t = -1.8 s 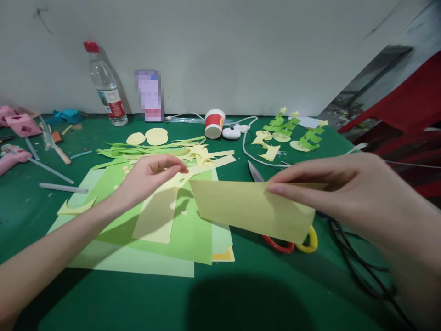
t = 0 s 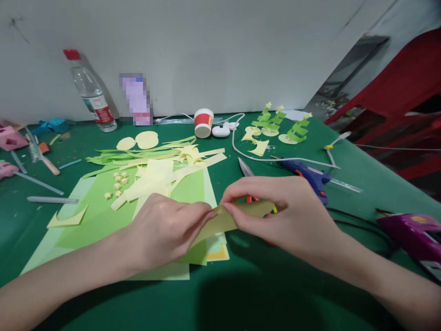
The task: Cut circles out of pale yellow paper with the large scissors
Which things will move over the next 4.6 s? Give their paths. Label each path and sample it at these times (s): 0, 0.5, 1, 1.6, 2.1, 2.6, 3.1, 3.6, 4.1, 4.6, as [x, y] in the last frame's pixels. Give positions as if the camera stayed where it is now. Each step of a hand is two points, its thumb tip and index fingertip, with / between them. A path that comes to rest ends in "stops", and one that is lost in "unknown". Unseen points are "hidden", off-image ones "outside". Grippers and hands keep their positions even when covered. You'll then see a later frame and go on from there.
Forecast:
pale yellow paper sheet: [227, 219] [211, 189] [221, 250] [207, 219] [197, 213] [199, 224] [199, 225] [198, 224] [210, 211] [213, 221]
left hand: [207, 216]/[202, 224] [175, 175]/[172, 187] [176, 190]/[214, 207] [204, 215]/[184, 213] [192, 192]/[193, 176] [201, 210]/[199, 207] [203, 211]/[200, 208] [205, 210]/[202, 207] [200, 195]/[199, 201] [199, 186]/[177, 208]
right hand: [230, 202]/[226, 215] [278, 146]/[278, 153] [238, 175]/[240, 179] [227, 195]/[213, 209] [228, 203]/[221, 204] [240, 201]/[229, 220] [241, 201]/[231, 222] [233, 202]/[226, 220] [243, 180]/[240, 185] [242, 178]/[242, 180]

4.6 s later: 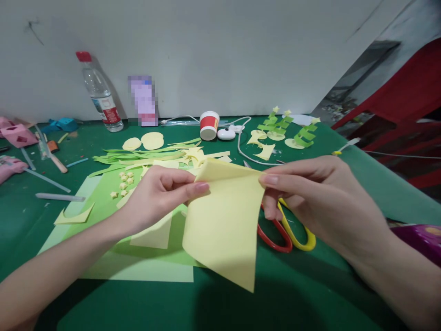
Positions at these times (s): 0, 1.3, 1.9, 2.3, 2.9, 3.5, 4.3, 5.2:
pale yellow paper sheet: [224, 223] [216, 271] [219, 281] [222, 277] [229, 261] [226, 266] [205, 260] [238, 270]
left hand: [209, 188]/[187, 209] [222, 238]/[193, 252] [229, 253]/[198, 257] [229, 247]/[200, 258] [222, 225]/[207, 245] [219, 231]/[207, 252] [213, 229]/[194, 252] [228, 236]/[207, 249]
right hand: [254, 182]/[255, 183] [225, 230]/[223, 240] [238, 242]/[244, 254] [243, 233]/[248, 244] [259, 224]/[238, 228] [250, 217]/[228, 238] [263, 205]/[262, 218] [229, 207]/[237, 225]

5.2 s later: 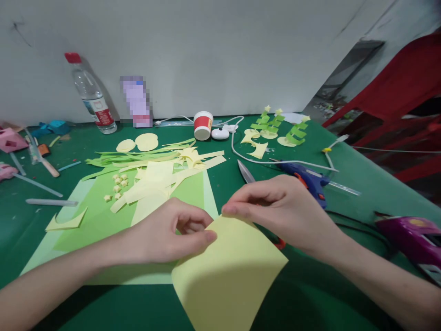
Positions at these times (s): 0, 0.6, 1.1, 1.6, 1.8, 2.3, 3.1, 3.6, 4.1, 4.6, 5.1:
pale yellow paper sheet: [229, 271] [233, 261] [253, 218] [215, 207] [217, 210] [221, 233] [223, 228] [226, 228] [222, 212] [211, 221] [219, 219]
left hand: [219, 237]/[198, 251] [222, 225]/[189, 239] [216, 216]/[216, 251] [189, 182]/[197, 189] [175, 178]/[206, 161] [210, 218]/[214, 218] [206, 218]/[213, 218] [205, 219]/[210, 217] [192, 196]/[196, 201] [203, 207]/[205, 202] [192, 193]/[194, 199]
right hand: [219, 208]/[228, 226] [223, 196]/[227, 212] [254, 160]/[262, 176] [230, 185]/[226, 195] [230, 195]/[226, 212] [221, 218]/[219, 235] [221, 216]/[214, 228] [221, 219]/[215, 231] [236, 206]/[231, 221] [222, 210]/[215, 223] [233, 208]/[228, 223]

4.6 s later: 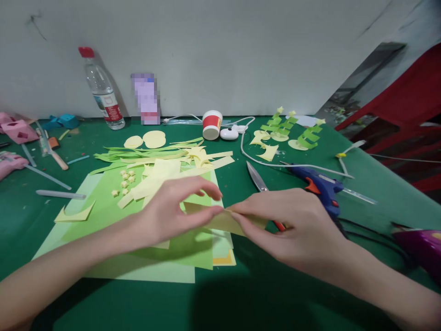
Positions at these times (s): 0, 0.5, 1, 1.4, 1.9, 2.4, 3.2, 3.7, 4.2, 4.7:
pale yellow paper sheet: [225, 221] [233, 219] [228, 215] [238, 225] [222, 221] [232, 232] [225, 215] [224, 221] [253, 195] [235, 232]
left hand: [217, 206]/[219, 202] [205, 192]/[206, 197] [217, 209]/[200, 220] [220, 230]/[209, 240] [214, 209]/[205, 228] [220, 225]/[206, 244] [215, 207]/[210, 216] [213, 213]/[224, 216] [193, 179]/[192, 184] [225, 216]/[192, 225]
right hand: [238, 211]/[229, 223] [250, 208]/[243, 224] [240, 204]/[231, 211] [231, 221]/[226, 230] [265, 191]/[269, 202] [238, 215]/[232, 224] [269, 174]/[264, 175] [236, 215]/[224, 222] [294, 174]/[278, 185] [233, 194]/[231, 209]

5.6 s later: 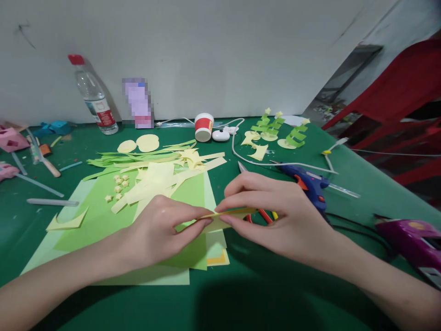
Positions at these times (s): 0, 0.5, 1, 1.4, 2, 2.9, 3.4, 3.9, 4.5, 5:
pale yellow paper sheet: [220, 221] [219, 236] [222, 234] [218, 223] [216, 220] [222, 242] [221, 256] [191, 219] [193, 215] [200, 199]
pale yellow paper circle: [127, 146] [127, 146] [127, 146] [127, 146] [127, 146] [127, 146] [127, 146] [127, 146] [126, 146] [177, 163]
left hand: [209, 219]/[217, 221] [210, 226]/[214, 236] [204, 232]/[213, 241] [199, 220]/[205, 229] [198, 208]/[211, 212] [214, 232]/[199, 246] [210, 242]/[190, 258] [157, 161]/[158, 169] [127, 141]/[127, 142] [175, 147]/[178, 157]
right hand: [226, 210]/[216, 215] [221, 218]/[214, 224] [237, 211]/[236, 225] [259, 175]/[261, 176] [227, 208]/[219, 223] [222, 213]/[227, 218] [217, 211]/[242, 225] [205, 220]/[209, 224] [205, 215]/[210, 216] [212, 203]/[221, 207]

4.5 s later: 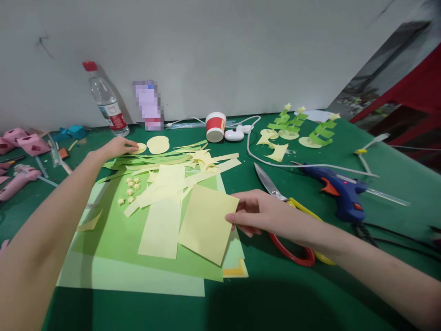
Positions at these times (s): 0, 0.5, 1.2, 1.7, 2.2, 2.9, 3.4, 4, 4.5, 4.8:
pale yellow paper sheet: [208, 223] [217, 207] [234, 239] [233, 238] [235, 256] [235, 256] [243, 269] [266, 295] [268, 253] [255, 212]
pale yellow paper circle: [137, 148] [194, 170] hidden hidden hidden hidden hidden hidden hidden hidden
left hand: [137, 143]/[138, 144] [189, 151]/[192, 160] [234, 223]/[235, 177] [239, 229]/[241, 192] [249, 246]/[267, 219] [249, 249]/[263, 218] [235, 218]/[255, 216] [237, 263]/[201, 256] [231, 239]/[207, 252] [222, 210]/[204, 233]
right hand: [222, 224]/[227, 225] [231, 212]/[242, 217] [240, 223]/[243, 234] [242, 222]/[234, 225] [241, 233]/[237, 245] [241, 231]/[236, 240] [245, 241]/[245, 246] [252, 255]/[260, 263] [261, 220]/[260, 224] [267, 218]/[262, 218]

